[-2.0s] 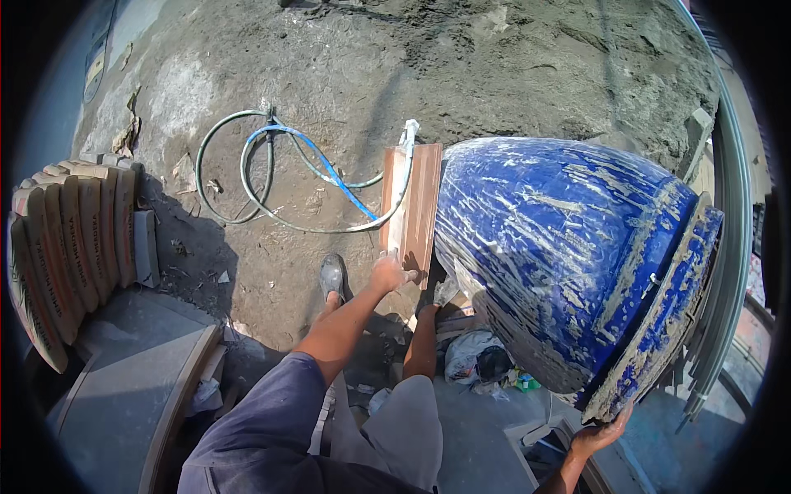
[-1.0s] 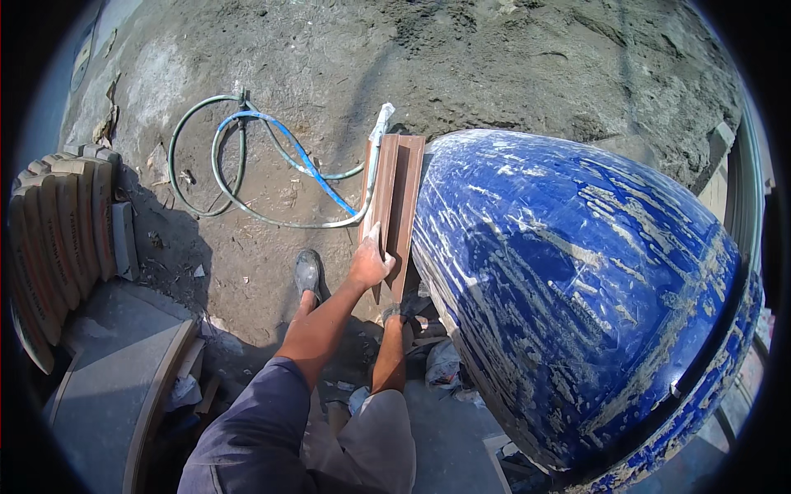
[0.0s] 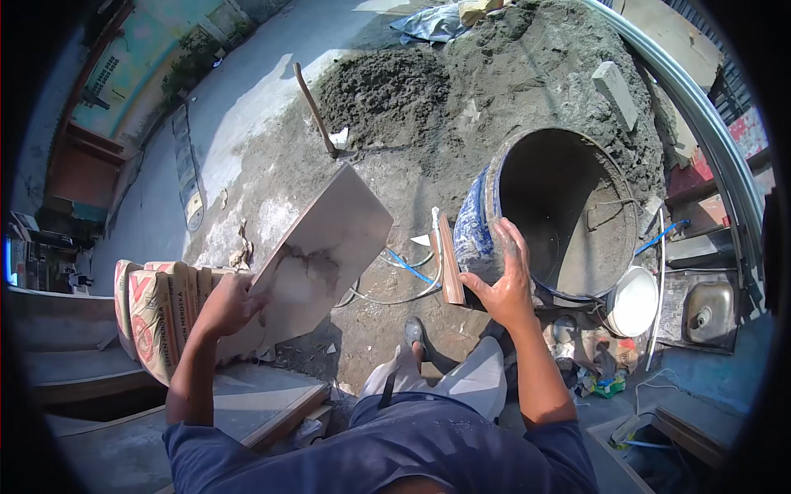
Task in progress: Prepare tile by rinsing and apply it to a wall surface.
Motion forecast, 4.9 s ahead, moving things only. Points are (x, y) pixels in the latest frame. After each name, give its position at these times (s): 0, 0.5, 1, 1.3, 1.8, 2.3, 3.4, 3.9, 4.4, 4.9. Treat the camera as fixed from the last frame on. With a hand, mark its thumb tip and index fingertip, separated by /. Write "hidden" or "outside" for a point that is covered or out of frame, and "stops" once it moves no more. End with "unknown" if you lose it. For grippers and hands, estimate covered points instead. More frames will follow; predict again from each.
marble-patterned ceramic tile with brown back: (307, 266) (276, 275) (356, 287) (379, 278) (392, 273) (405, 268) (444, 251) (448, 251) hidden hidden
square ceramic tile with ribbed brown back: (450, 262) (450, 262) (450, 262) (442, 260) (439, 259) (454, 303) (457, 311) (459, 317) (485, 274) (537, 216)
left hand: (265, 302)/(257, 293) (235, 309)/(233, 298) (354, 309)/(348, 308) (376, 298)/(372, 300) (390, 289)/(384, 289) (412, 283)/(410, 284) (463, 286)/(451, 274) (418, 349)/(416, 351) (407, 328)/(418, 312) (479, 246)/(477, 243)
right hand: (464, 276)/(501, 226) (458, 322)/(475, 302) (461, 315)/(481, 307) (449, 295)/(465, 290) (449, 282)/(455, 285) (480, 340)/(488, 344) (483, 357)/(492, 370) (502, 368)/(510, 369) (582, 345)/(580, 332) (616, 241)/(612, 240)

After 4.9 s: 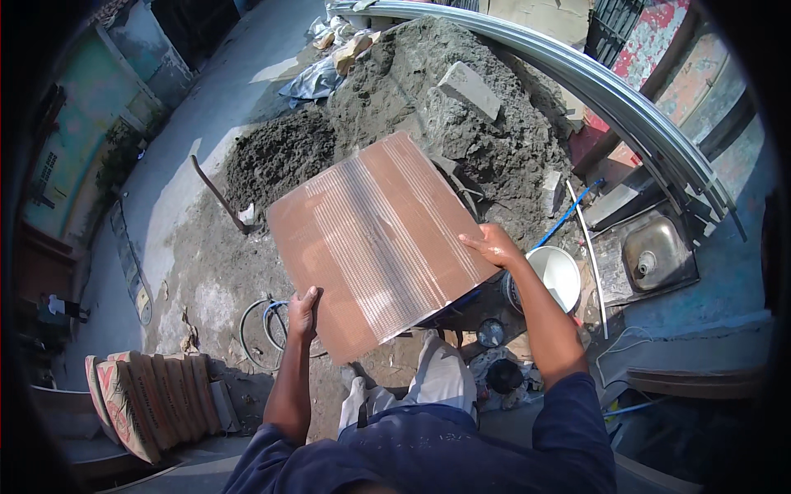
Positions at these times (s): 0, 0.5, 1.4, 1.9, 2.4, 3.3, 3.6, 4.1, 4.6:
square ceramic tile with ribbed brown back: (377, 245) (385, 244) (251, 234) (375, 258) (336, 264) (266, 260) (256, 282) (267, 254) (277, 260)
dark red plastic water dipper: hidden (562, 266) (513, 299) (558, 293) (579, 255) (397, 246) (406, 267) (393, 248) (398, 200)
left hand: (314, 288)/(319, 286) (304, 295)/(308, 297) (282, 297)/(281, 307) (320, 303)/(324, 305) (284, 305)/(290, 298) (231, 337)/(228, 338) (237, 348)/(219, 362) (244, 338)/(237, 345) (295, 310)/(292, 298)
right hand: (461, 240)/(466, 239) (457, 240)/(471, 244) (519, 311)/(517, 313) (547, 271)/(543, 270) (572, 290)/(577, 268) (400, 254)/(409, 238) (420, 272)/(428, 256) (410, 258)/(407, 250) (423, 214)/(417, 208)

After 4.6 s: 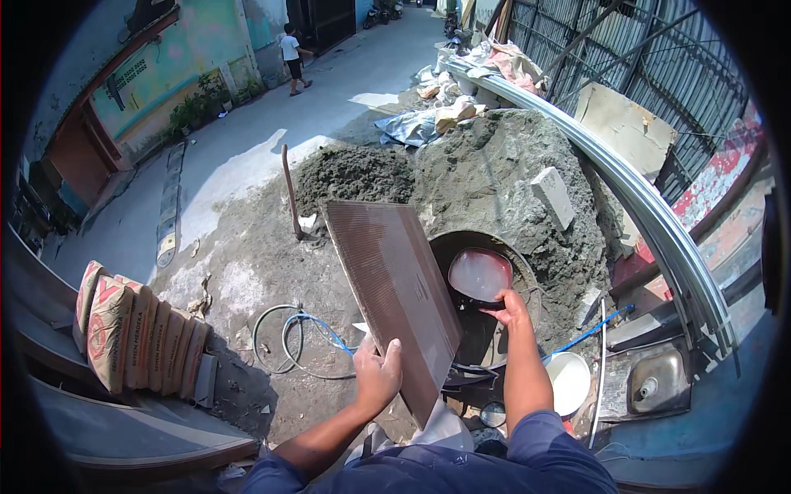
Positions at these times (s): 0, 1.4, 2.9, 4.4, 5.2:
square ceramic tile with ribbed brown back: (398, 294) (439, 335) (448, 317) (388, 322) (417, 297)
dark red plastic water dipper: (480, 275) (444, 234) (483, 280) (469, 327) (445, 295)
left hand: (395, 341)/(393, 329) (395, 280)/(405, 279) (397, 236)/(390, 205) (326, 346)/(285, 321) (389, 319)/(324, 283)
right hand: (496, 295)/(490, 287) (483, 233)/(484, 230) (506, 274)/(505, 265) (470, 332)/(481, 323) (463, 316)/(458, 313)

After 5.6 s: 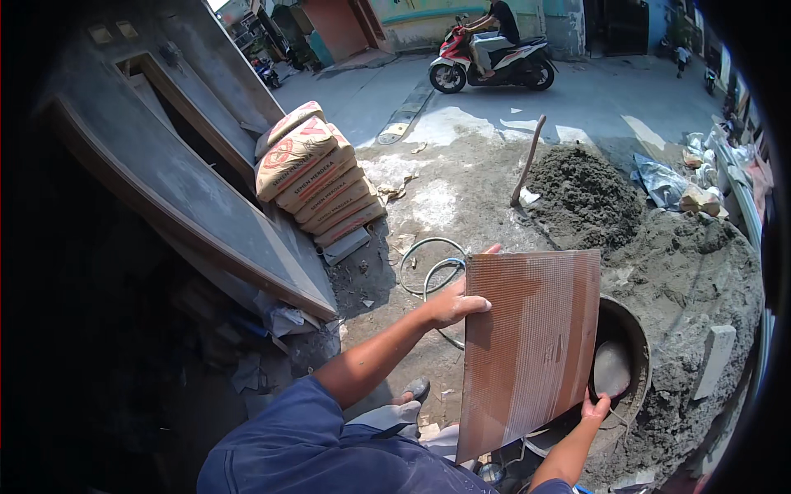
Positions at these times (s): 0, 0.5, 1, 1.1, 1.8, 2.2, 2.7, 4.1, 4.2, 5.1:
square ceramic tile with ribbed brown back: (529, 346) (520, 344) (531, 351) (533, 347) (529, 361) (545, 379) (555, 385) (558, 388) stops
dark red plastic water dipper: (611, 368) (621, 368) (617, 367) (615, 357) (600, 293) (636, 284) (672, 323) (611, 402) (626, 391) (645, 333)
left hand: (486, 306)/(493, 250) (477, 301)/(491, 253) (498, 306)/(513, 249) (506, 299)/(520, 245) (516, 230)/(550, 235) (562, 237)/(601, 246) (614, 273)/(617, 232) (616, 329)/(607, 277) (619, 319)/(603, 271) (631, 324)/(615, 257)
right hand: (599, 391)/(601, 381) (608, 395)/(615, 382) (612, 400)/(614, 387) (620, 388)/(620, 381) (623, 327)/(627, 334) (672, 318)/(674, 317) (700, 346)/(697, 351) (639, 427)/(641, 415) (656, 413)/(658, 401) (663, 362)/(691, 338)

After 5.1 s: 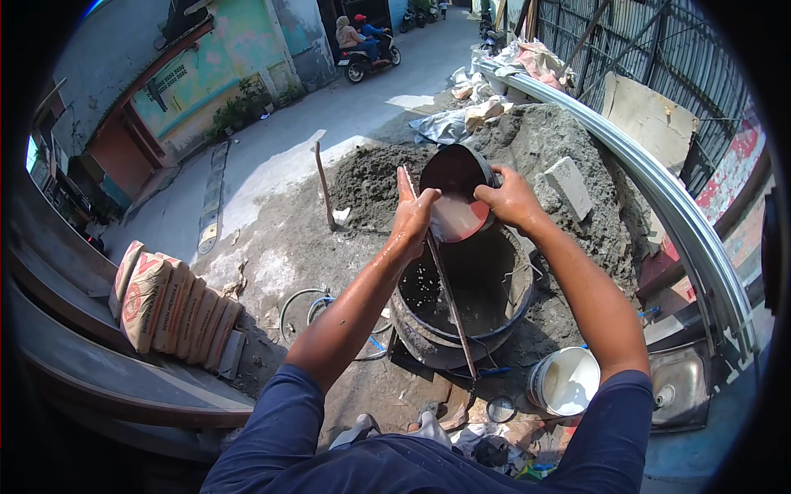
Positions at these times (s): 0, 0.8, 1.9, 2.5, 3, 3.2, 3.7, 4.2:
square ceramic tile with ribbed brown back: (442, 274) (408, 257) (376, 295) (402, 256) (381, 231) (385, 214) (400, 214) (413, 168)
dark red plastic water dipper: (456, 194) (467, 280) (457, 303) (477, 258) (495, 242) (504, 229) (522, 232) (530, 228)
left hand: (437, 194)/(402, 176) (371, 223)/(353, 186) (302, 280)/(278, 266) (343, 253)/(321, 225) (302, 228)/(279, 197) (321, 215)/(294, 188) (339, 185)/(320, 156) (361, 169)/(336, 141)
right hand: (481, 192)/(496, 170) (470, 278)/(490, 265) (468, 316)/(464, 311) (486, 276)/(483, 270) (508, 264)/(504, 256) (523, 254)/(513, 248) (544, 258)/(532, 251) (552, 252)/(538, 246)

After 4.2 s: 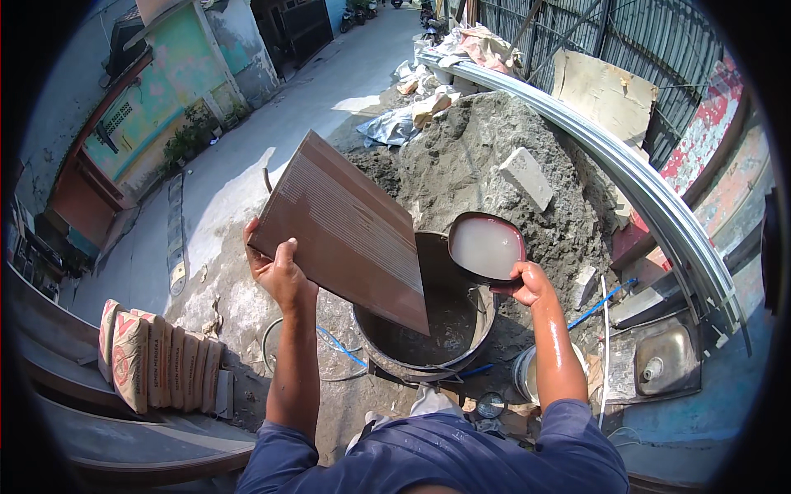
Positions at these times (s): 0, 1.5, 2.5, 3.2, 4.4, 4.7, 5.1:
square ceramic tile with ribbed brown back: (346, 228) (368, 298) (391, 316) (396, 316) (401, 315) (403, 316) (390, 305)
dark red plastic water dipper: (486, 248) (405, 254) (396, 249) (380, 214) (382, 198) (383, 218) (420, 293)
left hand: (292, 242)/(261, 216) (379, 375)/(351, 361) (372, 299)/(367, 272) (341, 229)/(341, 210) (357, 232)/(378, 217) (371, 240)/(380, 227) (384, 294)/(379, 269)
right hand: (512, 271)/(497, 265) (433, 258)/(436, 257) (423, 253)/(416, 257) (413, 205)/(417, 212) (404, 188)/(416, 186) (406, 214)/(427, 188) (426, 308)/(461, 267)

